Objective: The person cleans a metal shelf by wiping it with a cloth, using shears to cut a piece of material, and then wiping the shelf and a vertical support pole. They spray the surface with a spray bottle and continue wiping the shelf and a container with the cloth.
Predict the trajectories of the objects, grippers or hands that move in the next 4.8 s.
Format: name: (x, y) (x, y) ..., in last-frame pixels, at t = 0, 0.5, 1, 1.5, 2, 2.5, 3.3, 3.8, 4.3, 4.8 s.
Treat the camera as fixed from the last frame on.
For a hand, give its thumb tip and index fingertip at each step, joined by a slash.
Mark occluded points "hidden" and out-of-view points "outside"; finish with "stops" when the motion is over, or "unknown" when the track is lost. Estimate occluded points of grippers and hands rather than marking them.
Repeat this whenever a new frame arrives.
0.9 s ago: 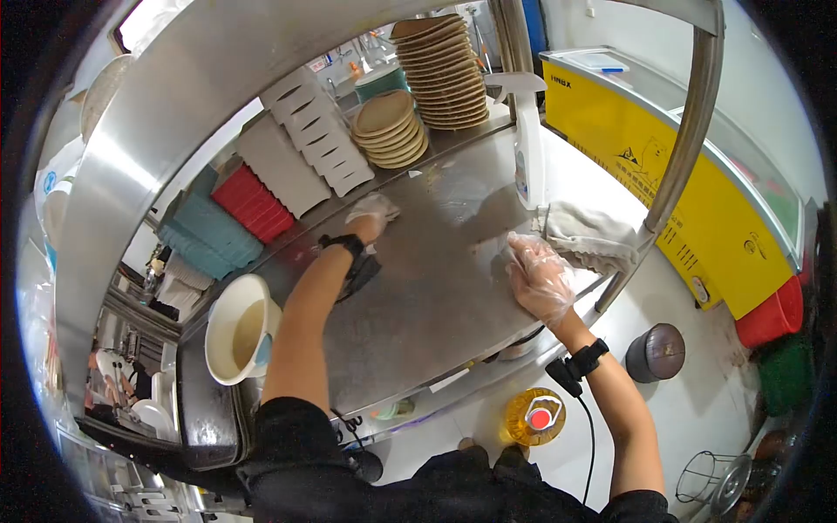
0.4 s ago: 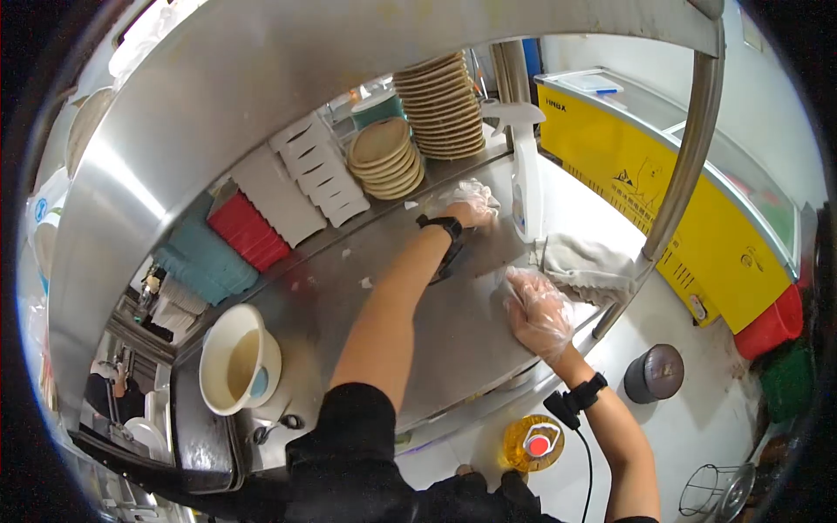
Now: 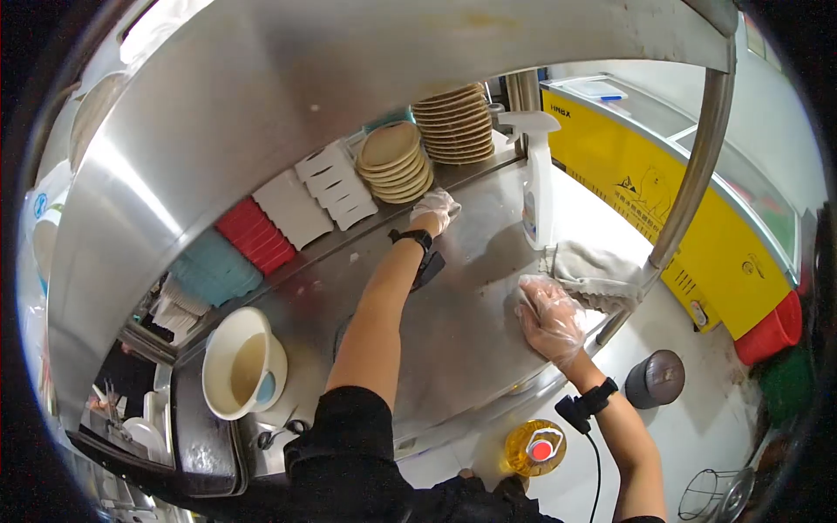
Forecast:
small grey wiping cloth: (439, 204) (361, 235) (340, 314) (378, 378) (374, 365) (372, 363) (365, 358) stops
white spray bottle: (538, 183) (538, 183) (538, 183) (538, 183) (514, 212) (485, 228) (471, 201) (456, 208) (435, 219) (392, 244)
left hand: (451, 203)/(450, 200) (371, 241)/(365, 243) (350, 329)/(337, 323) (385, 412)/(367, 374) (386, 397)/(362, 367) stops
right hand: (527, 307)/(526, 285) (531, 305)/(532, 286) (529, 307)/(529, 289) (553, 226)/(572, 203) (481, 166)/(499, 149) (440, 180)/(444, 179) (443, 187)/(453, 184) (421, 193)/(441, 197) (385, 204)/(411, 201) (341, 236)/(371, 232)

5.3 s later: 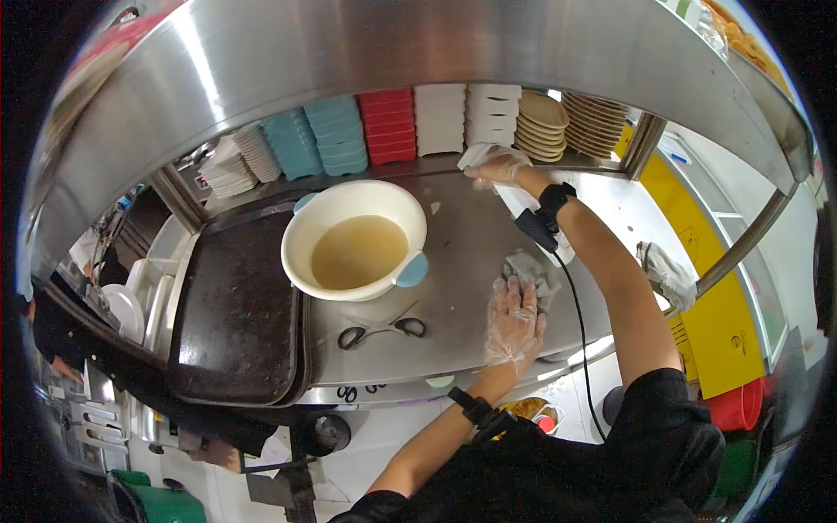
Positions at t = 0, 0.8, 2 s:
white spray bottle: (519, 203) (534, 221) (685, 212)
left hand: (541, 315)/(526, 283) (541, 312)/(528, 280) (442, 295)/(453, 291)
right hand: (465, 174)/(485, 176) (474, 200)/(498, 206) (699, 172)/(698, 172)

